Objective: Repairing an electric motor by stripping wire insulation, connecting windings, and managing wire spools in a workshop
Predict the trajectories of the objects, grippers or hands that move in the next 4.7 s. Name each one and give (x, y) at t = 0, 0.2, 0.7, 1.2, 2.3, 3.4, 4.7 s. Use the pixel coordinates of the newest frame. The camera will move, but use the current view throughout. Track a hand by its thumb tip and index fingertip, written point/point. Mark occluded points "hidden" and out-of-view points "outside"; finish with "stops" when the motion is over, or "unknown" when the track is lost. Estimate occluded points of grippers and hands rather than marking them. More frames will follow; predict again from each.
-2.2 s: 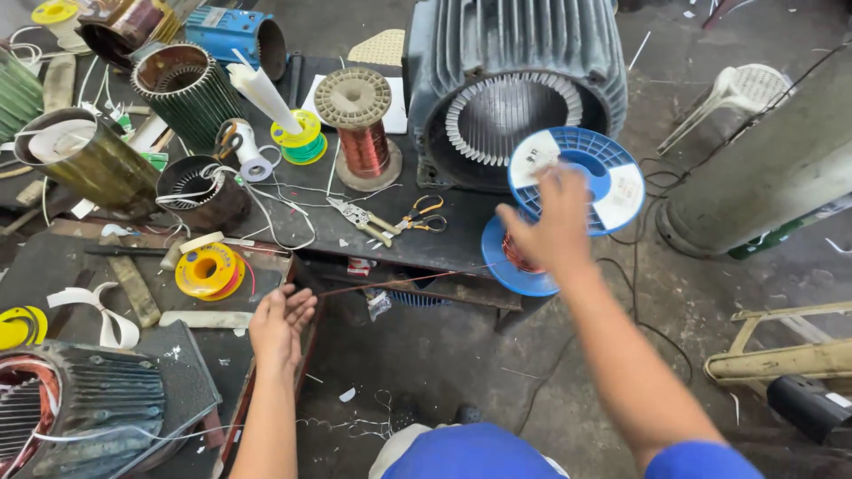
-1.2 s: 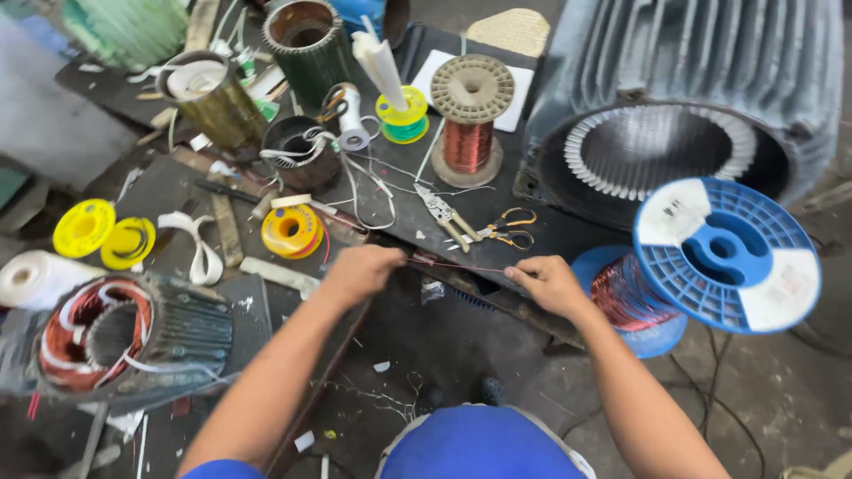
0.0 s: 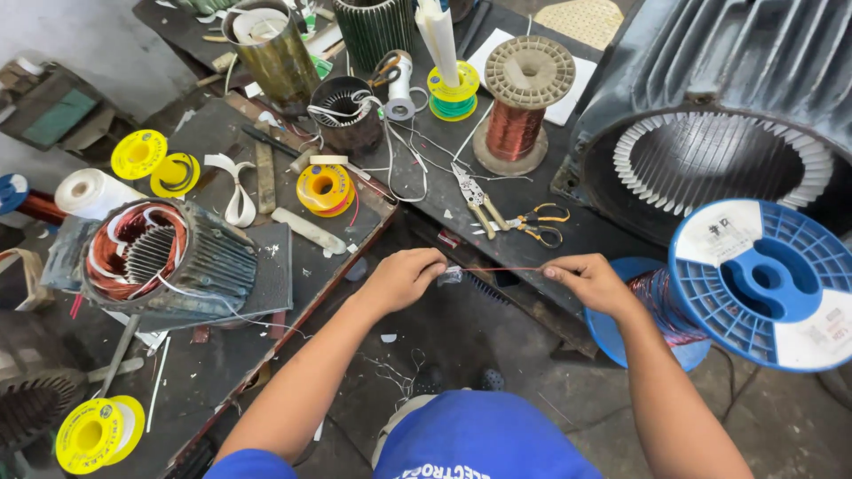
wire stripper pliers with beige handles: (478, 200) (478, 200) (478, 200) (478, 200) (478, 200) (472, 209) (573, 372)
length of thin copper wire: (495, 269) (463, 267) (436, 258) (432, 257) (475, 263) (456, 283) (495, 298)
left hand: (443, 267)/(444, 267) (427, 267)/(430, 265) (428, 263)/(422, 260) (396, 253)/(394, 250) (433, 255)/(432, 258) (400, 268)/(403, 272) (429, 294)/(437, 295)
right hand: (544, 273)/(537, 269) (492, 275)/(484, 257) (445, 261)/(439, 255) (471, 268)/(466, 263) (511, 271)/(508, 267) (469, 219)/(473, 218) (566, 420)/(566, 392)

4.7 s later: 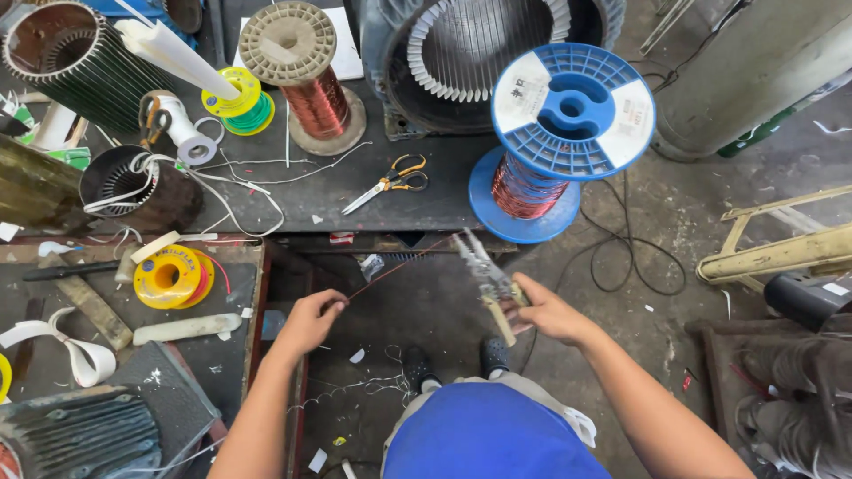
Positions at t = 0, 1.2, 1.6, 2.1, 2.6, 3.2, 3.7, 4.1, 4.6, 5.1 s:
wire stripper pliers with beige handles: (493, 283) (546, 226) (547, 222) (546, 223) (538, 229) (356, 260) (334, 208) (316, 189) stops
length of thin copper wire: (399, 267) (413, 277) (412, 277) (412, 279) (398, 307) (352, 300) (357, 318) (291, 317) (187, 416) outside
left hand: (341, 306)/(349, 301) (327, 335)/(337, 332) (325, 336)/(337, 333) (324, 335)/(335, 333) (309, 333)/(318, 334) (330, 324)/(337, 317) (337, 337)/(345, 332) (278, 341)/(285, 337) outside outside
right hand: (513, 325)/(499, 303) (571, 259)/(569, 244) (573, 255)/(566, 238) (547, 249)/(557, 259) (551, 255)/(562, 266) (389, 299)/(349, 298) (340, 225)/(349, 207) (273, 259)/(270, 255) (214, 317)/(216, 324) (186, 338)/(191, 343)

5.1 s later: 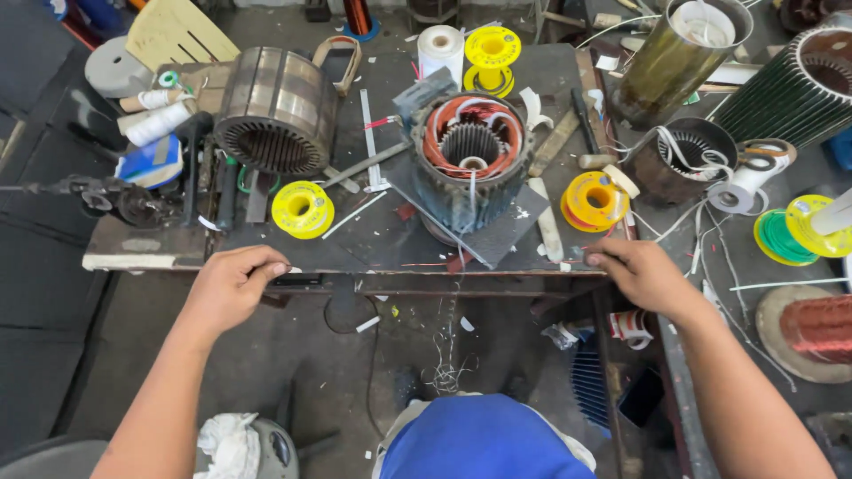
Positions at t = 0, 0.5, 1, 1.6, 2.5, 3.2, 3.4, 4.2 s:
length of thin copper wire: (439, 271) (426, 238) (501, 275) (541, 242) (545, 241) (567, 263) (566, 266) (572, 268)
left hand: (281, 266)/(288, 271) (230, 233)/(240, 236) (441, 271)/(449, 265) (539, 235)/(544, 228) (549, 225)/(551, 220) (573, 226)/(578, 227) (574, 230)/(578, 231) (572, 251)/(577, 241)
right hand: (590, 255)/(581, 256) (621, 240)/(616, 244) (569, 258)/(567, 254) (537, 252)/(541, 242) (540, 250)/(534, 246) (570, 274)/(565, 270) (568, 277)/(564, 272) (576, 277)/(570, 269)

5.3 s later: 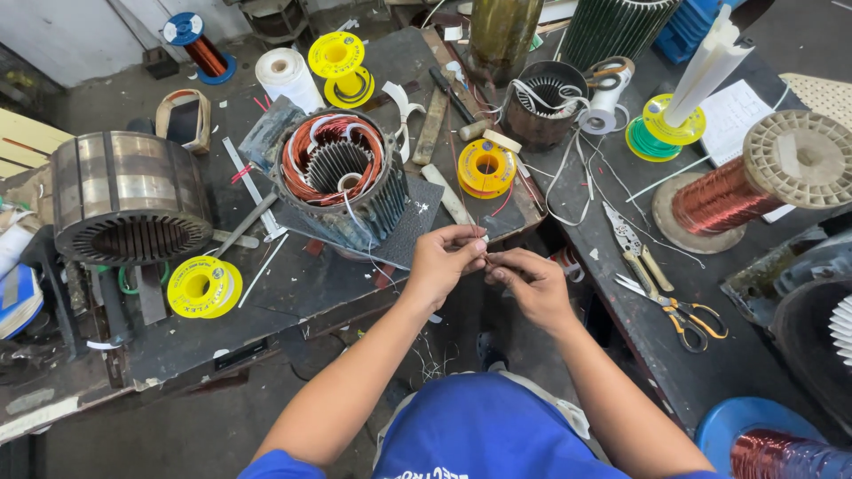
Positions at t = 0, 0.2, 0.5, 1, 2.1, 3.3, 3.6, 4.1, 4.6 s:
length of thin copper wire: (486, 255) (487, 259) (486, 262) (523, 220) (501, 239) (526, 217) (522, 221) (497, 228) (492, 235)
left hand: (483, 242)/(482, 230) (486, 246)/(485, 235) (486, 248)/(487, 238) (470, 279)/(475, 272) (446, 314)/(451, 315) (516, 217)/(526, 218) (503, 225)/(516, 224) (485, 235)/(495, 235) (486, 243)/(493, 243)
right hand: (490, 267)/(487, 261) (492, 267)/(489, 261) (487, 267)/(488, 264) (593, 147)/(575, 144) (569, 153)/(563, 161) (540, 193)/(545, 189) (538, 217)/(533, 207) (530, 232)/(511, 222) (504, 237)/(498, 235)

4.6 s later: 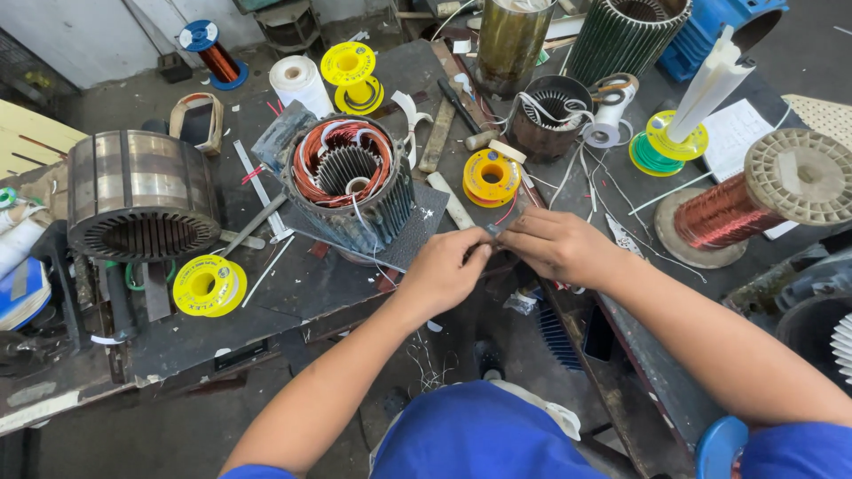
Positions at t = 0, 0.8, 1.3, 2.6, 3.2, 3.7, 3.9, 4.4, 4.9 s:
wire stripper pliers with beige handles: (623, 237) (623, 237) (623, 237) (683, 245) outside outside (774, 200) (624, 195) (557, 209)
length of thin copper wire: (495, 239) (472, 243) (496, 243) (600, 257) hidden hidden hidden (562, 226) (529, 237)
left hand: (488, 247)/(496, 247) (464, 245)/(469, 250) (483, 243)/(489, 247) (598, 246)/(606, 247) (579, 234)/(586, 233) (590, 225)/(595, 227) (590, 208)/(595, 209) (556, 223)/(562, 225) (526, 240)/(533, 241)
right hand: (507, 241)/(501, 239) (478, 236)/(477, 238) (521, 234)/(514, 232) (618, 286)/(646, 263) (685, 274)/(679, 280) (711, 269)/(683, 282) (651, 271)/(655, 280) (578, 237)/(586, 239) (551, 232)/(557, 239)

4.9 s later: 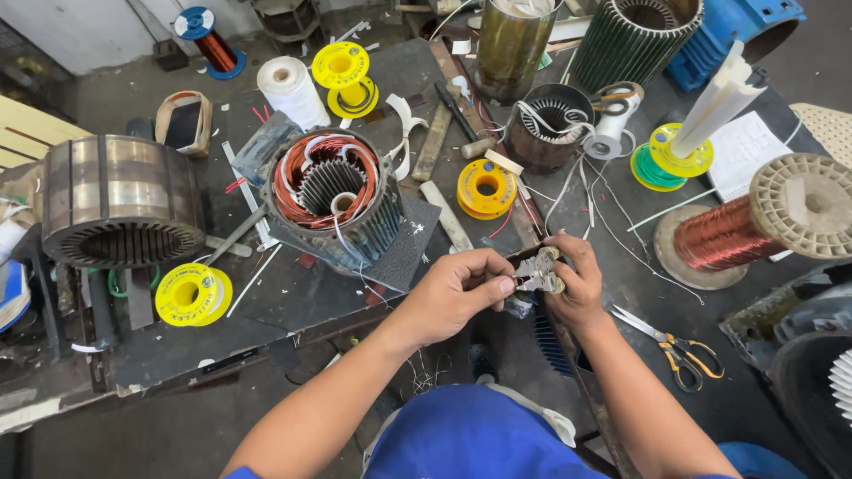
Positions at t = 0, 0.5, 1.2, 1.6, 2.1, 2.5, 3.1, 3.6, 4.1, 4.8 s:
wire stripper pliers with beige handles: (539, 273) (532, 275) (526, 275) (527, 278) (524, 279) (513, 285) (518, 291) (513, 293) (515, 297) (501, 293)
left hand: (512, 281)/(520, 282) (513, 286)/(520, 288) (507, 288)/(513, 286) (514, 291)/(523, 288) (514, 291)/(524, 284) (509, 291)/(516, 284) (510, 298)/(518, 292) (510, 297)/(518, 291) (510, 291)/(516, 284) (496, 291)/(504, 283)
right hand: (541, 265)/(548, 271) (532, 265)/(543, 272) (524, 263)/(541, 274) (516, 276)/(536, 277) (511, 279)/(527, 278) (501, 288)/(500, 262) (507, 295)/(507, 274) (503, 297)/(496, 261) (507, 295)/(496, 262) (499, 299)/(492, 258)

